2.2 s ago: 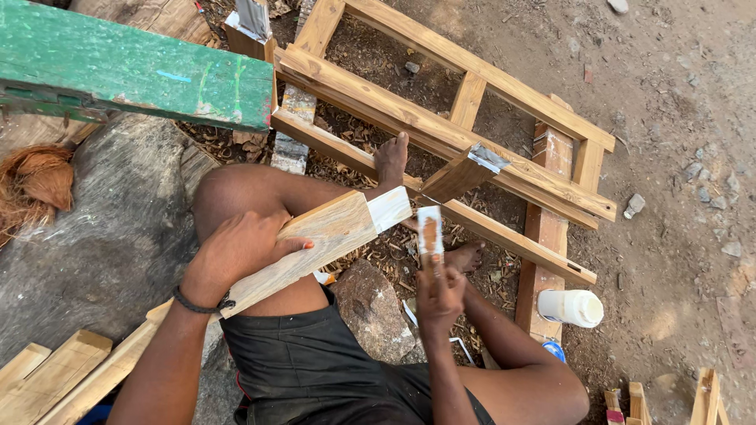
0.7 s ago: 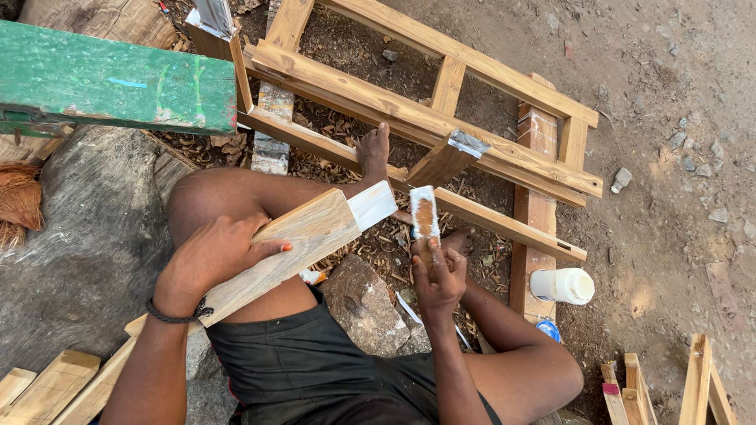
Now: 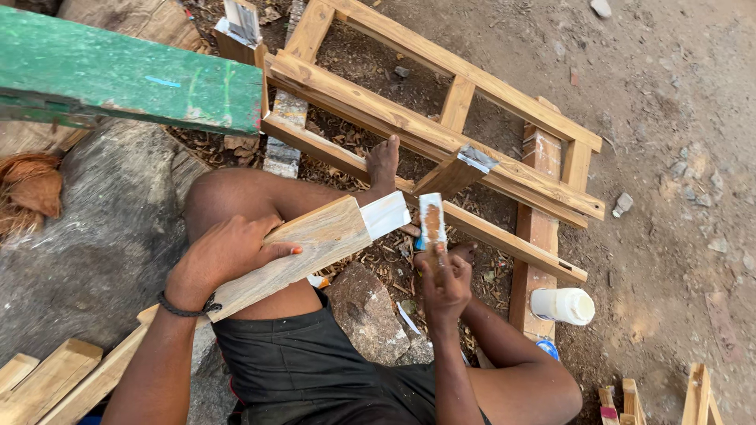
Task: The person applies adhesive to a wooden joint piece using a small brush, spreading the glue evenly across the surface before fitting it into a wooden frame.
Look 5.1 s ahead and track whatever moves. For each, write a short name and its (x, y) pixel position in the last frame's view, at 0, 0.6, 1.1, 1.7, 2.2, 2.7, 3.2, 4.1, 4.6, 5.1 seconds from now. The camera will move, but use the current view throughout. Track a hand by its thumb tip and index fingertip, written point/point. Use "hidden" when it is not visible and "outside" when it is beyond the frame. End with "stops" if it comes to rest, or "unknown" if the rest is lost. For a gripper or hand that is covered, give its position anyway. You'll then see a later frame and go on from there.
short wooden plank with tenon ends: (283, 256) (282, 260) (239, 254) (241, 251) (241, 233) (220, 232) (220, 242) (226, 249) (222, 252) (221, 253)
flat wooden glue spreader stick: (435, 237) (437, 238) (437, 255) (443, 248) (454, 246) (401, 217) (351, 218) (359, 226) (390, 211) (398, 208)
left hand: (299, 249)/(276, 230) (298, 256)/(274, 232) (261, 292)/(206, 237) (274, 269)/(230, 226) (253, 281)/(204, 215) (212, 261)/(208, 216) (218, 267)/(211, 224) (235, 274)/(214, 229) stops
right hand: (425, 261)/(440, 249) (429, 263)/(443, 252) (430, 282)/(442, 267) (432, 277)/(443, 264) (444, 277)/(447, 269) (391, 259)/(407, 242) (353, 254)/(363, 231) (359, 258)/(369, 237) (384, 241)/(398, 226) (392, 239)/(406, 226)

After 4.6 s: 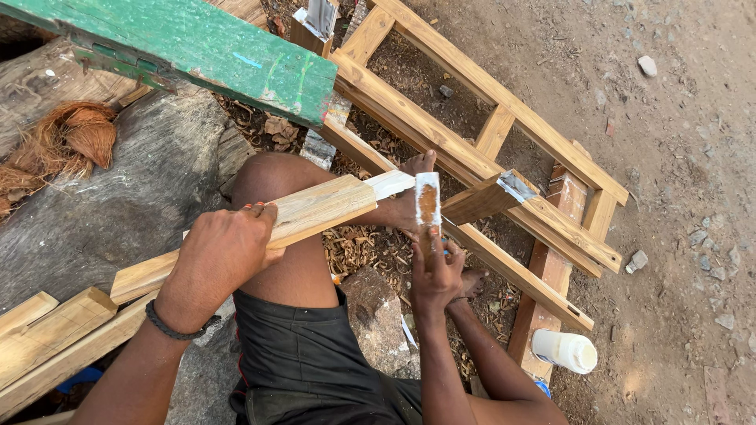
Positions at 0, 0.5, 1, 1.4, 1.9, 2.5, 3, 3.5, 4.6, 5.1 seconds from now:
short wooden plank with tenon ends: (272, 228) (271, 229) (277, 237) (284, 247) (279, 240) (152, 157) (343, 197) (349, 231) (536, 323) (491, 262)
flat wooden glue spreader stick: (429, 218) (435, 217) (449, 221) (412, 237) (472, 237) (503, 277) (511, 283) (496, 256) (690, 372) (704, 379)
left hand: (279, 252)/(265, 210) (279, 253)/(267, 206) (288, 259)/(274, 214) (284, 256)/(288, 224) (285, 257)/(278, 218) (258, 218)/(222, 191) (375, 232)/(381, 179) (375, 266)/(384, 243) (488, 348)/(491, 277) (494, 260)/(489, 246)
right hand: (417, 246)/(434, 234) (423, 246)/(439, 236) (435, 255)/(451, 244) (409, 277)/(423, 256) (463, 270)/(478, 260) (481, 292)/(489, 277) (498, 293)/(497, 273) (488, 267)/(476, 254) (680, 354)/(661, 354) (659, 371)/(689, 379)

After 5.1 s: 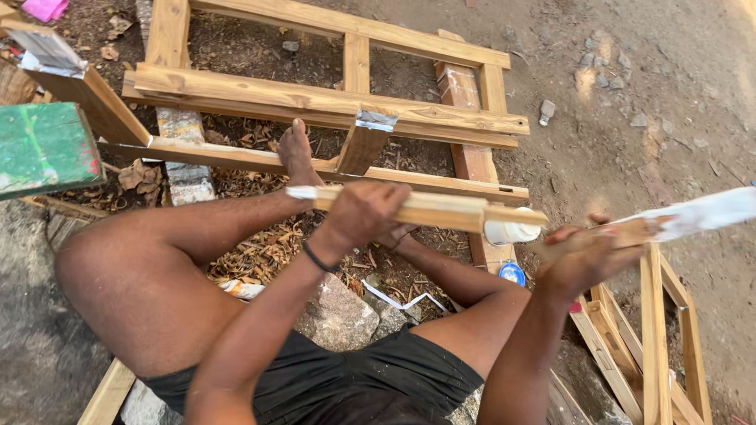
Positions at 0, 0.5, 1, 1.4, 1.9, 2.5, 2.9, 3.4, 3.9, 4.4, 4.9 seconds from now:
short wooden plank with tenon ends: (413, 208) (341, 165) (365, 179) (387, 183) (364, 154) (353, 165) (351, 171) (350, 171) (350, 170) (357, 165) (359, 169)
flat wooden glue spreader stick: (650, 227) (505, 227) (485, 200) (476, 200) (510, 209) (446, 182) (446, 185) (495, 199) (436, 202) (444, 221) (457, 200)
left hand: (416, 204)/(404, 193) (355, 167)/(331, 152) (398, 191)/(376, 173) (404, 196)/(383, 175) (375, 149)/(357, 144) (357, 158)/(352, 153) (354, 165)/(350, 158) (354, 165)/(349, 158) (359, 172)/(349, 160) (355, 162)/(352, 154) (367, 176)/(352, 160)
right hand: (608, 238)/(639, 232) (491, 247)/(496, 229) (475, 230)/(487, 211) (463, 223)/(480, 209) (493, 242)/(513, 228) (442, 218)/(453, 199) (445, 218)/(453, 201) (481, 232)/(494, 224) (434, 235)/(445, 217) (444, 254)/(453, 233) (444, 234)/(455, 226)

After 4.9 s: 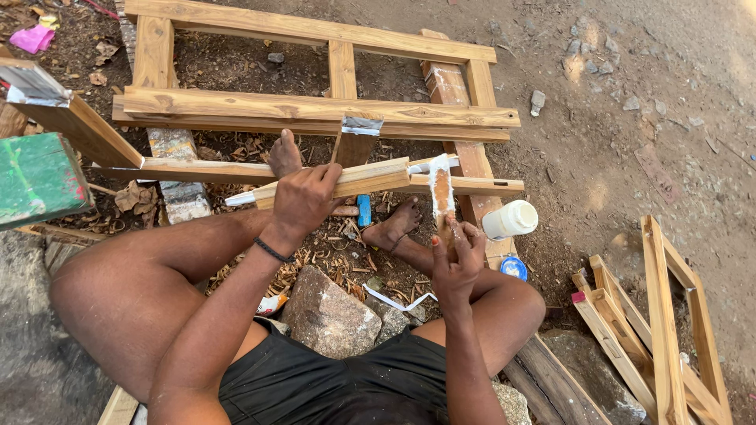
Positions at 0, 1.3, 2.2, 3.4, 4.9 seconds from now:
short wooden plank with tenon ends: (343, 182) (336, 173) (330, 171) (334, 173) (312, 146)
flat wooden glue spreader stick: (443, 202) (426, 226) (420, 231) (416, 231) (428, 263)
left hand: (352, 188)/(334, 173) (340, 177)/(329, 161) (332, 164)/(327, 158) (330, 164)/(327, 160) (335, 161)/(335, 156)
right hand: (434, 237)/(444, 229) (433, 260)/(422, 243) (434, 257)/(425, 238) (423, 256)/(412, 240) (451, 294)/(439, 273)

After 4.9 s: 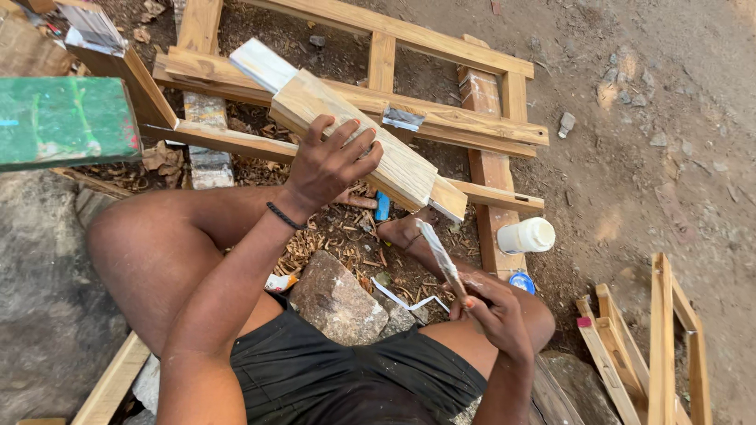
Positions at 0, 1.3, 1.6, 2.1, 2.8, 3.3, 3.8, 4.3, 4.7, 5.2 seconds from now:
short wooden plank with tenon ends: (350, 135) (155, 258) (180, 263) (174, 264) (183, 266) (181, 264) (173, 264) (186, 261) (177, 265) (173, 271)
flat wooden glue spreader stick: (445, 264) (350, 256) (338, 229) (300, 253) (310, 249) (316, 255) (309, 274) (318, 268) (343, 236) (305, 212)
left hand: (370, 153)/(371, 147) (194, 268)/(149, 236) (209, 265)/(171, 238) (208, 248)/(172, 242) (207, 257)/(175, 244) (204, 258)/(174, 244) (201, 255)/(171, 241) (205, 247)/(170, 241) (206, 249)/(166, 248) (217, 258)/(162, 251)
right hand: (465, 297)/(454, 275) (382, 285)/(360, 272) (355, 261)/(342, 260) (315, 287)/(313, 272) (330, 283)/(318, 272) (342, 285)/(328, 279) (339, 304)/(334, 281) (334, 308)/(324, 294) (351, 282)/(355, 256) (317, 254)/(321, 231)

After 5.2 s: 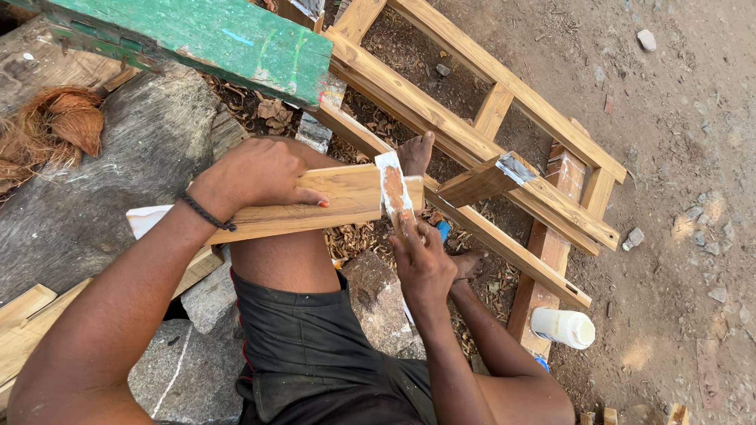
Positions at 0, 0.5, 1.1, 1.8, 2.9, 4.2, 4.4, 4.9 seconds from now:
short wooden plank with tenon ends: (283, 204) (287, 204) (285, 203) (255, 203) (329, 159) (266, 200) stops
flat wooden glue spreader stick: (398, 201) (444, 197) (389, 248) (584, 328) (580, 318) (558, 276) (501, 237) (401, 210)
left hand: (324, 208)/(278, 185) (328, 205)/(281, 185) (321, 200)/(277, 186) (375, 182)/(359, 155) (440, 177)/(450, 128) (303, 184)/(304, 152) (311, 175)/(296, 147) (321, 188)/(297, 163)
right hand: (393, 240)/(404, 222) (433, 236)/(445, 235) (388, 277)/(402, 262) (572, 350)/(577, 349) (586, 327)/(581, 328) (546, 298)/(547, 282) (484, 279)/(488, 258) (396, 252)/(406, 233)

